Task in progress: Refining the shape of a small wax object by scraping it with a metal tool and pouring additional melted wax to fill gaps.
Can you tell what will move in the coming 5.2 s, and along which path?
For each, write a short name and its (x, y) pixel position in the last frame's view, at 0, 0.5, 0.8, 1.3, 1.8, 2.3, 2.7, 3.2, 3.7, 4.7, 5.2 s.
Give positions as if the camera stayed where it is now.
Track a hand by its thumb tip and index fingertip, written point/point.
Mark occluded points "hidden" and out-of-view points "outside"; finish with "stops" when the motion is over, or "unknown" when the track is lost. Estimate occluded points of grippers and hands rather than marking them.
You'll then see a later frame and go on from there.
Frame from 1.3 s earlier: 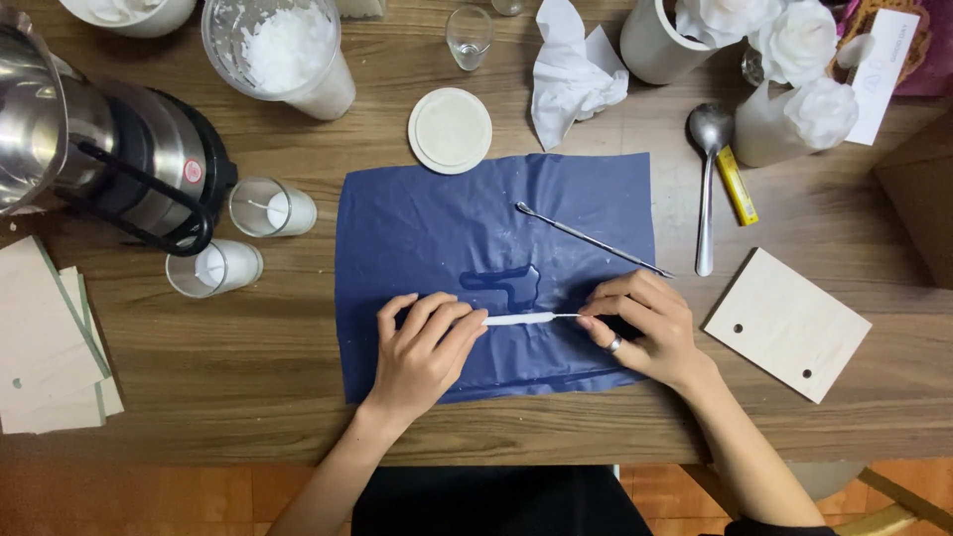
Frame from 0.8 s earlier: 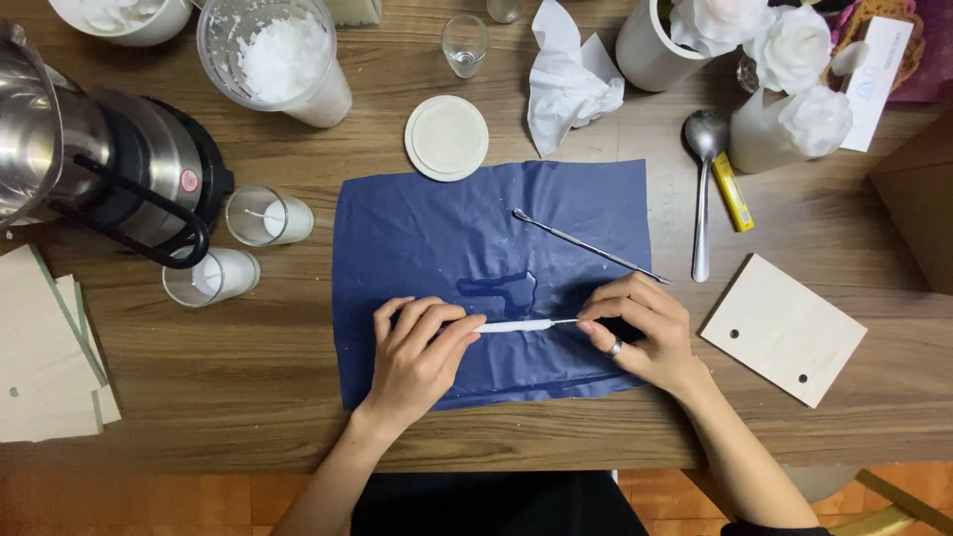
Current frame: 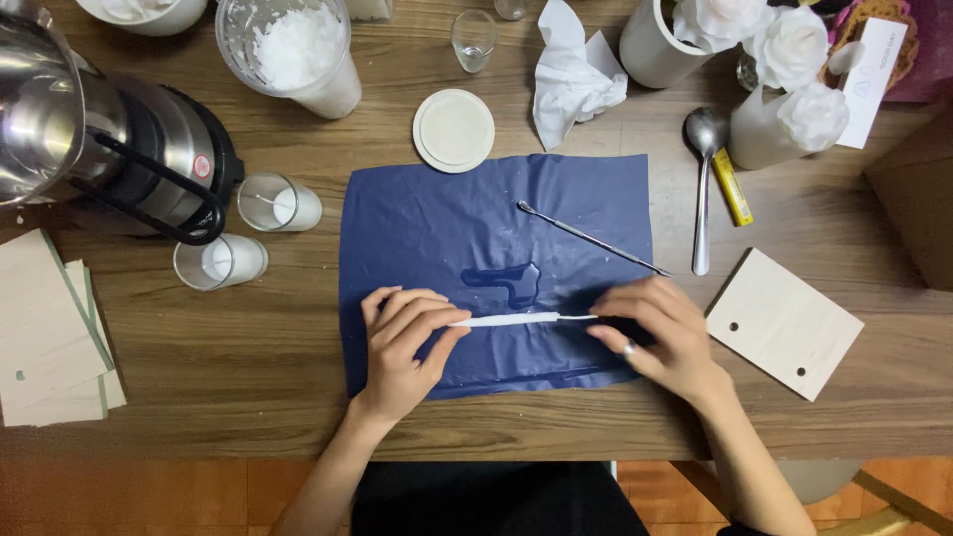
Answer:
thin white wax candle with wick: (502, 320) (478, 312) (460, 297) (464, 296) (462, 297) (465, 301) (464, 303) (455, 298) (449, 297) (463, 317) (464, 315)
left hand: (468, 322)/(471, 319) (434, 313)/(437, 312) (411, 310)/(418, 305) (414, 309)/(417, 303) (414, 312)/(414, 303) (416, 313)/(418, 304) (415, 315)/(417, 306) (404, 311)/(407, 303) (396, 310)/(401, 303) (409, 329)/(425, 318) (409, 327)/(424, 317)
right hand: (591, 325)/(591, 313) (620, 261)/(630, 247) (621, 253)/(636, 236) (574, 392)/(577, 380) (545, 378)/(550, 379) (534, 389)/(534, 381) (608, 305)/(614, 294) (512, 180)/(516, 160) (457, 151)/(484, 114) (488, 178)/(497, 165) (490, 177)/(499, 168)

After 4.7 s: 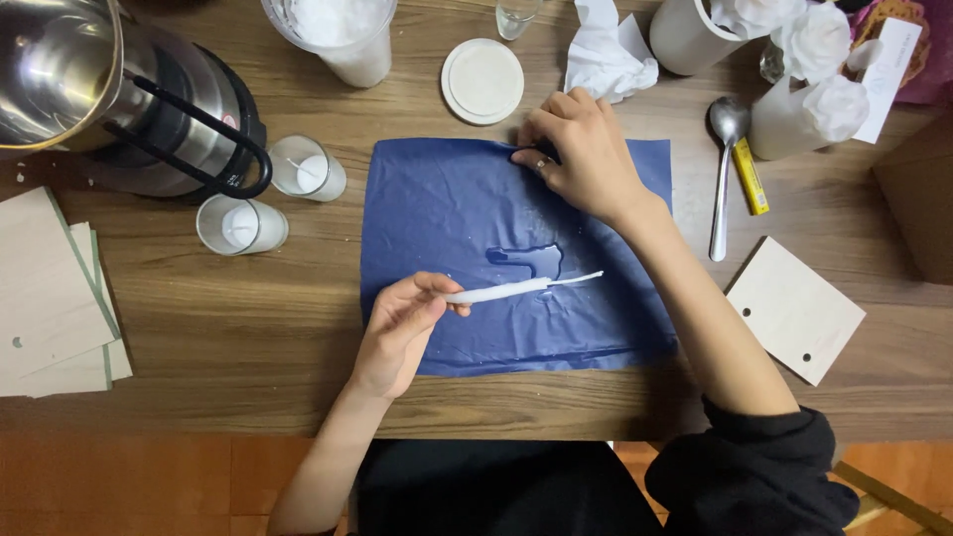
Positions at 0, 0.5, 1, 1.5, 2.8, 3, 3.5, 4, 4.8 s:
thin white wax candle with wick: (497, 292) (498, 289) (500, 284) (502, 287) (551, 356) (561, 357) (552, 294) (526, 186) (514, 138)
thin metal scraping tool: (620, 221) (620, 221) (620, 221) (620, 221) (679, 196) (690, 203) stops
left hand: (442, 302)/(458, 291) (442, 300)/(458, 290) (449, 296)/(464, 286) (453, 296)/(471, 288) (519, 353)/(537, 347) (531, 352)/(547, 349) (513, 295)/(529, 285) (491, 191)/(497, 181) (501, 142)/(498, 129)
right hand: (518, 156)/(529, 143) (523, 154)/(533, 145) (529, 157)/(538, 145) (527, 152)/(534, 142) (679, 201)/(694, 203) (678, 209)/(695, 204) (594, 303)/(587, 284) (565, 188)/(572, 176) (542, 139)/(547, 135)

